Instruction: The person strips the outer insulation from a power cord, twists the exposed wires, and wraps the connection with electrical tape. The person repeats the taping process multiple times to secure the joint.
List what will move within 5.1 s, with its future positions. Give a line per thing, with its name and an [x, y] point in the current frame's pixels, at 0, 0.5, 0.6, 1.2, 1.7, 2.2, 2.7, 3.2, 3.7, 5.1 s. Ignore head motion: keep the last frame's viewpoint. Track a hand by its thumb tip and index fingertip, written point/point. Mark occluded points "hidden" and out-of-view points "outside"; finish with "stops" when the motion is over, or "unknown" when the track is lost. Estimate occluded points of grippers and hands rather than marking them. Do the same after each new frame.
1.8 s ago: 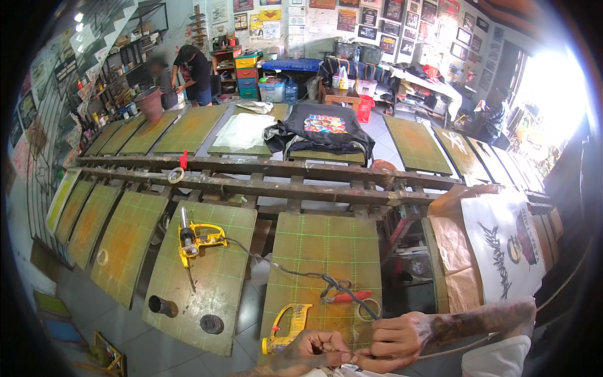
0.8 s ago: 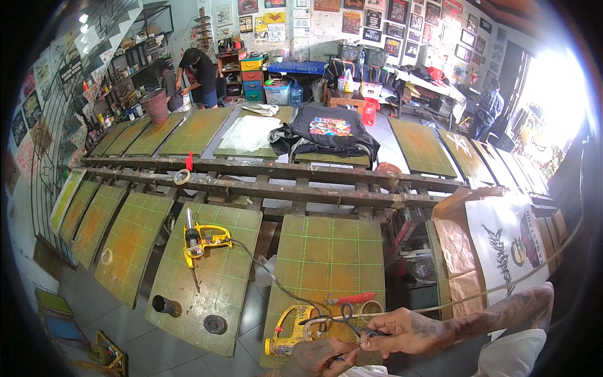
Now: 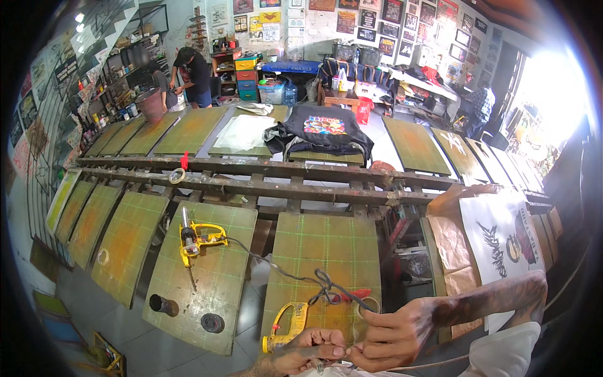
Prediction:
black power cord: [320, 281] [324, 299] [321, 305] [325, 301] [330, 297] [322, 297] [321, 294] [323, 296] [321, 295] [316, 297]
beige power cable: [443, 362] [334, 322] [337, 311] [470, 286] [450, 270] [473, 271] [437, 315] [426, 310] [423, 308] [418, 288]
roll of clear tape: [368, 307] [368, 307] [368, 307] [368, 307] [368, 307] [368, 307] [368, 307] [368, 307] [366, 309] [370, 332]
left hand: [336, 350]/[337, 352] [344, 349]/[343, 342] [344, 352]/[344, 342] [350, 351]/[344, 353] [343, 343]/[337, 343] [348, 318]/[347, 314] [345, 317]/[344, 314] [322, 317]/[324, 319] [310, 322]/[321, 324] [346, 328]/[325, 328]
right hand: [363, 348]/[353, 350] [355, 338]/[356, 331] [353, 338]/[356, 337] [360, 343]/[364, 336] [357, 333]/[357, 329] [369, 312]/[362, 302] [366, 313]/[361, 304] [374, 294]/[366, 282] [368, 323]/[367, 313] [378, 333]/[382, 331]

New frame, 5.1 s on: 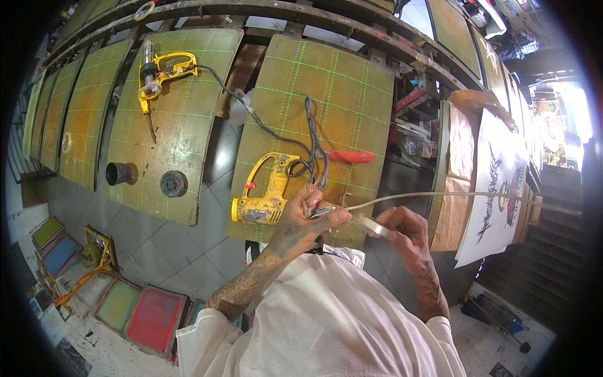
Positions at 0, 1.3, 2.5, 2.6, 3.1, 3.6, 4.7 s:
beige power cable: [452, 193] [452, 228] [459, 250] [460, 257] [459, 241] [462, 250] [463, 242]
roll of clear tape: [373, 226] [388, 191] [359, 222] [361, 221] [371, 239] [359, 241] [362, 241]
left hand: [346, 214]/[316, 205] [328, 207]/[331, 217] [334, 212]/[341, 220] [337, 215]/[340, 221] [338, 215]/[342, 220] [342, 217]/[353, 210] [334, 217]/[329, 210]
right hand: [384, 232]/[387, 229] [376, 194]/[376, 180] [347, 228]/[348, 212] [345, 231]/[344, 223] [354, 237]/[351, 234] [352, 228]/[343, 230] [348, 227]/[347, 234]

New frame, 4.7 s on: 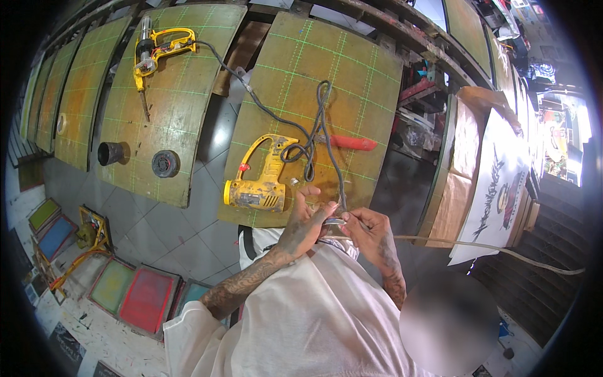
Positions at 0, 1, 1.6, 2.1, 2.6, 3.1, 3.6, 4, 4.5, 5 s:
beige power cable: [462, 243] [461, 236] [458, 226] [454, 230] [454, 230] [454, 228] [452, 240] [450, 239] [450, 224] [452, 211]
roll of clear tape: [358, 231] hidden hidden hidden [322, 203] [325, 192] [314, 175] [317, 172] [358, 174] [376, 209]
left hand: [331, 203]/[326, 195] [334, 222]/[333, 219] [325, 217]/[320, 215] [327, 219]/[322, 212] [320, 214]/[318, 220] [321, 214]/[320, 210] [323, 209]/[321, 195] [325, 213]/[328, 204] [329, 208]/[322, 195] [327, 202]/[336, 215]
right hand: [345, 215]/[343, 221] [337, 222]/[333, 228] [327, 218]/[313, 215] [332, 199]/[319, 211] [334, 197]/[321, 189] [336, 197]/[325, 190] [340, 188]/[334, 182] [335, 174]/[344, 167] [367, 186]/[381, 155] [377, 230]/[390, 217]

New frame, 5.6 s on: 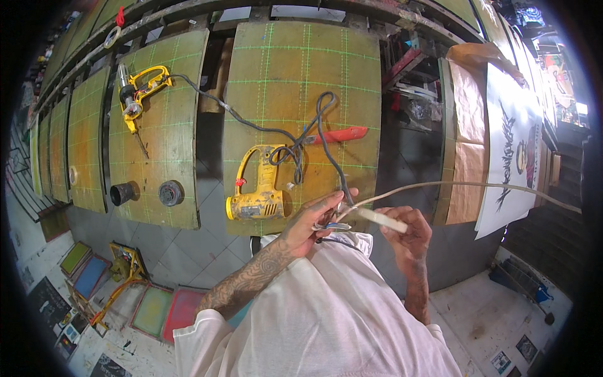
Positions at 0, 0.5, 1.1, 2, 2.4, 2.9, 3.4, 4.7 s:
black power cord: [298, 142] [297, 143] [299, 142] [298, 142] [299, 141] [300, 142] [300, 142] [317, 105]
beige power cable: [457, 183] [463, 189] [463, 183] [460, 170] [462, 170] [462, 162] [464, 151] [482, 117]
roll of clear tape: [382, 220] [358, 213] [348, 208] [332, 201] [334, 200] [333, 199] [329, 198] [351, 191]
left hand: [337, 193]/[352, 193] [338, 198]/[351, 190] [342, 206]/[345, 195] [338, 206]/[337, 205] [338, 206]/[339, 211] [341, 203]/[341, 210] [340, 205]/[343, 203] [381, 196]/[380, 187]
right hand: [382, 228]/[394, 227] [348, 220]/[348, 202] [345, 210]/[344, 205] [355, 200]/[353, 205] [351, 207]/[352, 206] [350, 206]/[349, 206] [345, 207]/[348, 203] [347, 209]/[342, 212]

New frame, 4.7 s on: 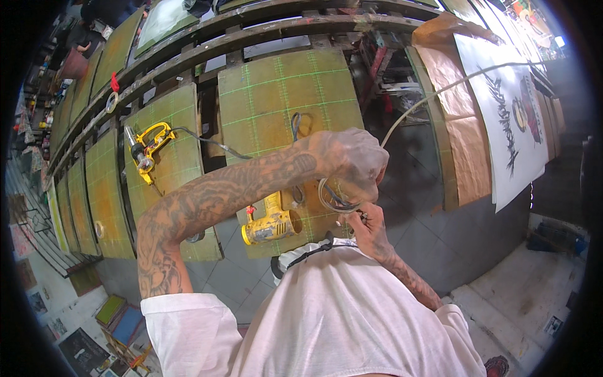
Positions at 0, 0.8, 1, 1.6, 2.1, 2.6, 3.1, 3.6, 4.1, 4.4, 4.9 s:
black power cord: [296, 127] [309, 159] [301, 136] [305, 144] [290, 159] [270, 171] [277, 170] [278, 169] [284, 167] [283, 167] [261, 165]
beige power cable: [448, 87] [442, 124] [444, 152] [467, 163] [460, 141] [423, 112] [440, 126] [459, 137] [428, 112] [423, 102] [424, 105]
roll of clear tape: [339, 193] [350, 171] [352, 175] [359, 175] [362, 170] [342, 179] [348, 181] [361, 188] [322, 218] [307, 213] [356, 140]
left hand: [366, 190]/[366, 184] [359, 167]/[350, 166] [360, 170]/[353, 169] [362, 165]/[360, 171] [376, 174]/[385, 173] [325, 128]/[332, 123] [341, 202]/[327, 184] [340, 200]/[343, 197] [324, 227]/[322, 225] [317, 223]/[317, 212] [328, 116]/[345, 116]
right hand: [346, 212]/[343, 216] [344, 216]/[345, 200] [343, 221]/[349, 198] [359, 208]/[362, 199] [360, 201]/[361, 192] [371, 189]/[366, 180] [373, 189]/[364, 165] [368, 178]/[369, 158] [364, 178]/[368, 165] [353, 184]/[354, 166] [345, 181]/[339, 187]

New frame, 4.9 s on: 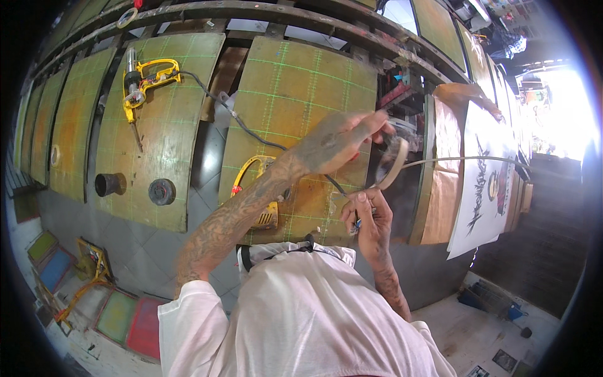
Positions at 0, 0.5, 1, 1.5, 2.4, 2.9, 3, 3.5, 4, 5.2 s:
black power cord: [281, 148] [298, 161] [297, 165] [297, 166] [296, 167] [292, 166] [291, 166] [304, 152] [321, 144] [315, 143]
beige power cable: [452, 158] [467, 188] [471, 177] [477, 161] [480, 179] [463, 153] [465, 152] [474, 150] [498, 186] [511, 162]
roll of clear tape: [392, 163] [392, 170] [406, 171] [414, 172] [361, 205] [352, 213] [345, 213] [370, 198] [394, 187] [377, 181]
left hand: [386, 135]/[384, 138] [365, 189]/[356, 196] [374, 190]/[376, 203] [365, 186]/[359, 190] [367, 195]/[359, 194] [369, 186]/[361, 190] [373, 180]/[364, 186] [401, 177]/[386, 182] [424, 165]/[410, 168] [433, 167]/[411, 166]
right hand: [362, 194]/[350, 197] [390, 189]/[368, 190] [390, 195]/[376, 185] [388, 187]/[386, 169] [374, 192]/[377, 203] [381, 195]/[378, 195] [385, 198]/[387, 182] [381, 208]/[411, 195] [385, 191]/[424, 193] [399, 188]/[420, 185]

